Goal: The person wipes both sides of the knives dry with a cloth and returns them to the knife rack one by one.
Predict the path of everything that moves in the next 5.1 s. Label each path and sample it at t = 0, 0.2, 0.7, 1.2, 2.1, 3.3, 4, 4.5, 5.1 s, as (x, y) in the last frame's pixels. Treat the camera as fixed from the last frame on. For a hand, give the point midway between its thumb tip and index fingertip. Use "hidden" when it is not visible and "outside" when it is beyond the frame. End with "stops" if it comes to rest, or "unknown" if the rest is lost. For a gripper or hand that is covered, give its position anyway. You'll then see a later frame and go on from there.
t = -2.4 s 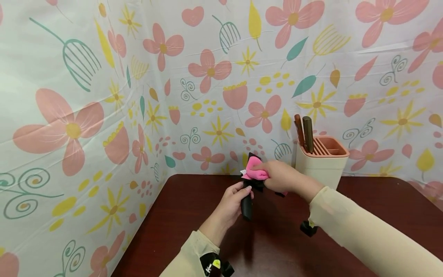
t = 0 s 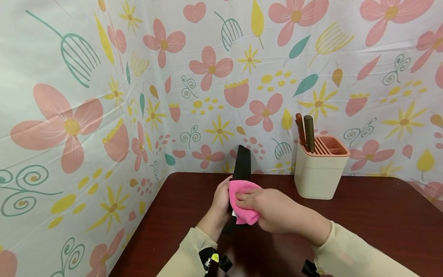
pink cloth with black trim: (244, 202) (246, 208) (264, 211) (256, 180) (247, 192) (248, 214) (287, 210) (296, 156) (257, 130)
left hand: (246, 179) (246, 177) (246, 178) (251, 179) (251, 178) (251, 183) (245, 183) (251, 181) (257, 185)
right hand: (251, 207) (252, 214) (277, 201) (268, 176) (254, 197) (254, 219) (298, 199) (307, 150) (272, 134)

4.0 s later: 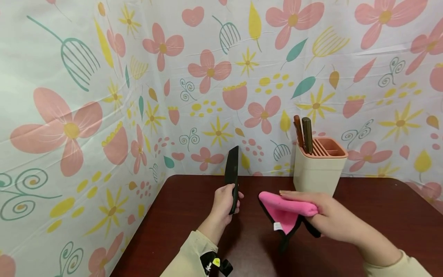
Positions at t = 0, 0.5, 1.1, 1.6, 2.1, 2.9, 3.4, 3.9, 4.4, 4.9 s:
black kitchen knife: (233, 175) (236, 174) (241, 173) (241, 174) (242, 178) (243, 167) (243, 162) (238, 171) stops
pink cloth with black trim: (286, 211) (295, 158) (256, 132) (243, 147) (241, 159) (239, 173) (245, 176) (269, 163) (264, 137) (250, 146)
left hand: (244, 185) (251, 182) (256, 187) (257, 187) (255, 187) (255, 188) (256, 191) (250, 182) stops
right hand: (297, 200) (305, 151) (270, 136) (251, 150) (250, 162) (253, 177) (259, 178) (279, 159) (281, 137) (262, 152)

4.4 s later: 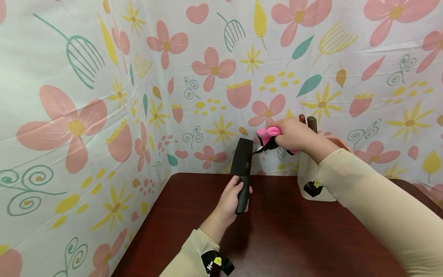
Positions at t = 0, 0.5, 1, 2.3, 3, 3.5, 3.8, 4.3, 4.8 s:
black kitchen knife: (243, 169) (244, 170) (245, 171) (244, 159) (237, 170) (237, 169) (239, 170) (238, 172) (235, 172)
pink cloth with black trim: (269, 136) (253, 145) (249, 151) (246, 172) (261, 179) (248, 190) (249, 193) (249, 200) (247, 208)
left hand: (252, 178) (255, 178) (255, 179) (253, 179) (248, 177) (245, 177) (246, 180) (245, 180) (241, 180)
right hand: (285, 136) (266, 152) (258, 159) (256, 177) (271, 176) (255, 191) (254, 198) (253, 208) (251, 217)

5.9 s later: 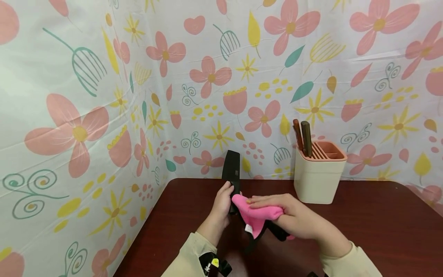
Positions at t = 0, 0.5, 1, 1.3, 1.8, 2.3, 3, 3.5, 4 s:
black kitchen knife: (233, 177) (239, 175) (239, 174) (239, 175) (237, 177) (233, 179) (230, 179) (228, 178) (222, 175)
pink cloth with black trim: (258, 215) (254, 194) (249, 197) (249, 200) (246, 206) (244, 214) (243, 219) (243, 223) (247, 230)
left hand: (243, 183) (250, 183) (247, 186) (248, 187) (243, 187) (239, 185) (236, 184) (237, 183) (234, 180)
right hand: (267, 209) (264, 195) (255, 203) (254, 206) (252, 213) (247, 220) (244, 224) (245, 227) (252, 224)

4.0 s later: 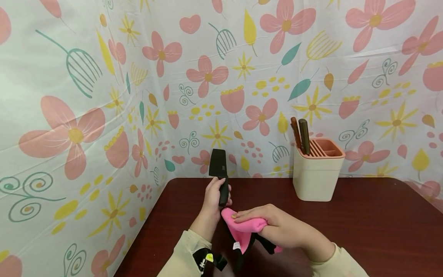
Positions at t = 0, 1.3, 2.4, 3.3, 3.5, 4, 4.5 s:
pink cloth with black trim: (244, 229) (253, 217) (264, 209) (307, 201) (327, 203) (367, 207) (366, 215)
right hand: (250, 222) (264, 210) (276, 203) (319, 200) (339, 203) (383, 208) (372, 222)

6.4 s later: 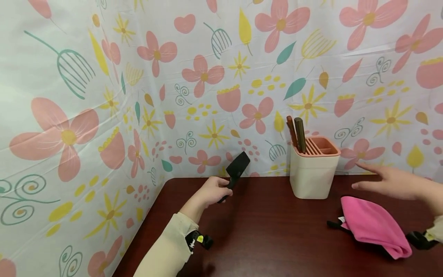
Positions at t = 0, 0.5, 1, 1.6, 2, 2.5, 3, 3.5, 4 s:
black kitchen knife: (234, 172) (230, 167) (230, 168) (238, 164) (252, 152) (286, 120) (304, 113) (308, 116) (311, 127)
left hand: (239, 187) (231, 176) (228, 168) (238, 154) (250, 131) (285, 95) (306, 86) (311, 91) (318, 111)
right hand: (362, 173) (349, 156) (339, 157) (334, 163) stops

